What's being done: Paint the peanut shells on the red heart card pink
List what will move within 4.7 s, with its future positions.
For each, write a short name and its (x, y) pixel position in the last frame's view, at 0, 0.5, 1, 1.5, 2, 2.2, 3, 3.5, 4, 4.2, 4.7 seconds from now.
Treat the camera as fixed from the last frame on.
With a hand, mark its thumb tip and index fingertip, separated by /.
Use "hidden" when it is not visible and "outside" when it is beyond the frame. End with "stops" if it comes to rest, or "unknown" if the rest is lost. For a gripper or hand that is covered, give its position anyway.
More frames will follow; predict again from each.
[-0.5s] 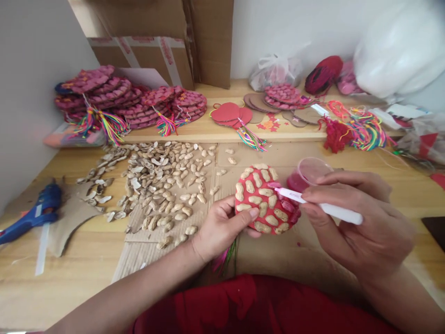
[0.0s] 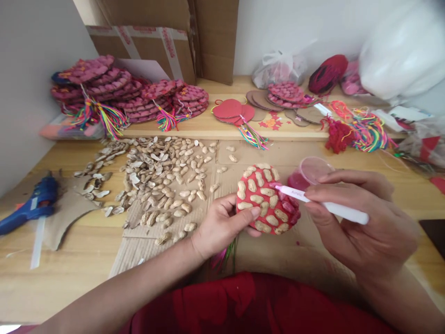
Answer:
left hand: (264, 209)/(262, 211) (267, 210)/(265, 212) (262, 207)/(263, 209) (258, 204)/(260, 208) (258, 204)/(259, 208) (262, 208)/(263, 211) (263, 208)/(263, 210) (261, 208)/(262, 210) (261, 208)/(261, 205) (259, 207)/(265, 201) (264, 210)/(266, 202)

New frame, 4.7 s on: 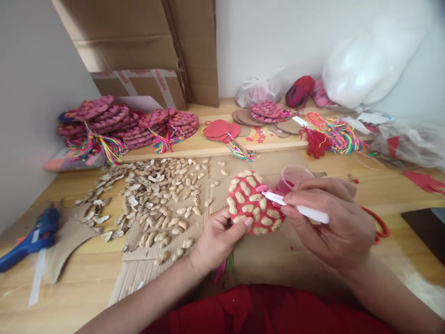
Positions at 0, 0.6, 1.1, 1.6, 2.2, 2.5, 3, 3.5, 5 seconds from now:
red heart card with peanut shells and tassel: (256, 203) (252, 199) (243, 194) (246, 191) (241, 191) (241, 193) (244, 193) (244, 196) (259, 208)
white paint pen with pink tip: (296, 206) (331, 194) (331, 174) (342, 175) (316, 173) (306, 177) (302, 175) (303, 176) (321, 182)
left hand: (253, 218)/(257, 211) (247, 212)/(244, 213) (242, 209)/(237, 203) (239, 204)/(233, 195) (239, 199)/(235, 193) (241, 202)/(236, 196) (241, 204)/(236, 197) (244, 207)/(237, 195) (255, 225)/(252, 216)
right hand: (285, 208)/(288, 201) (318, 194)/(325, 188) (341, 171)/(336, 170) (339, 162)/(334, 162) (321, 166)/(316, 169) (303, 170)/(306, 178) (294, 171)/(307, 182) (294, 171)/(314, 184) (319, 183)/(315, 173)

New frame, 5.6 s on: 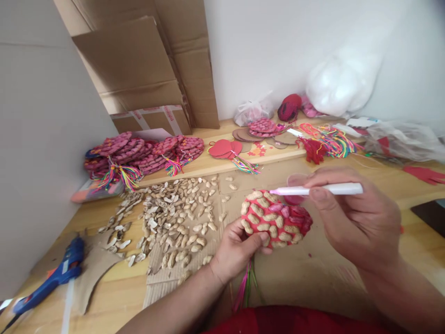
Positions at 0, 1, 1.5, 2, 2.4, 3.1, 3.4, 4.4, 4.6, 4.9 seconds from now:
red heart card with peanut shells and tassel: (275, 220) (271, 218) (270, 216) (270, 215) (270, 214) (269, 214) (271, 215) (268, 216) stops
white paint pen with pink tip: (316, 190) (312, 201) (324, 199) (323, 200) (329, 202) (326, 200) (311, 204) (303, 208) (300, 207) (296, 208)
left hand: (273, 235)/(268, 231) (269, 230)/(266, 227) (268, 229)/(266, 227) (266, 229)/(267, 230) (267, 229)/(269, 223) (267, 228)/(265, 232) stops
right hand: (312, 193)/(310, 188) (303, 203)/(303, 196) (312, 200)/(313, 195) (312, 202)/(312, 197) (316, 205)/(318, 199) (312, 202)/(314, 196) (297, 205)/(300, 202) (292, 207)/(292, 205) (292, 206)/(291, 204) (288, 207)/(288, 205)

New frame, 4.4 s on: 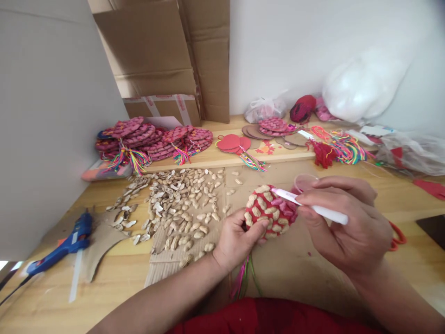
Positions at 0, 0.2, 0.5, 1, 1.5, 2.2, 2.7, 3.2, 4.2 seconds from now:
white paint pen with pink tip: (310, 205) (307, 204) (303, 204) (311, 200) (319, 199) (319, 195) (319, 197) (315, 196) (308, 199)
right hand: (299, 204)/(300, 201) (298, 203)/(299, 200) (294, 204)/(296, 201) (302, 200)/(302, 194) (306, 197)/(306, 191) (308, 195)/(310, 191) (308, 196)/(310, 192) (307, 198)/(307, 192) (300, 201)/(300, 195)

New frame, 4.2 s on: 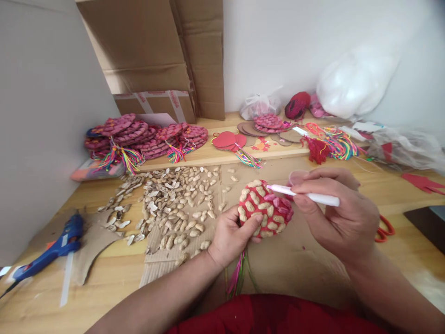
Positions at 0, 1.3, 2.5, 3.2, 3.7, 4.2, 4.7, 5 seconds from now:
white paint pen with pink tip: (302, 195) (343, 174) (305, 181) (331, 172) (297, 193) (292, 196) stops
right hand: (294, 196)/(295, 191) (334, 171)/(335, 168) (299, 178)/(305, 179) (323, 168)/(327, 165) (286, 195)/(289, 188) (283, 198)/(283, 194) stops

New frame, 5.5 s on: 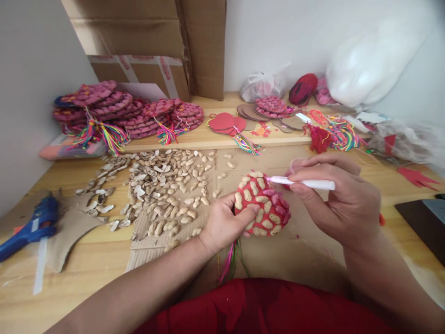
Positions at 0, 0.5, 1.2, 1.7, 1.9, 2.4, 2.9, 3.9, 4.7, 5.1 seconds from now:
white paint pen with pink tip: (300, 183) (301, 181) (302, 184) (295, 186) (296, 189) (303, 187) (299, 187) (301, 188) (314, 182) (320, 182)
right hand: (292, 185)/(291, 180) (294, 184)/(293, 179) (292, 185)/(292, 181) (286, 189)/(288, 185) (286, 191)/(288, 188) (293, 189)/(294, 184) (291, 189)/(291, 184) (291, 190)/(292, 185) (305, 185)/(303, 180) (312, 184)/(313, 180)

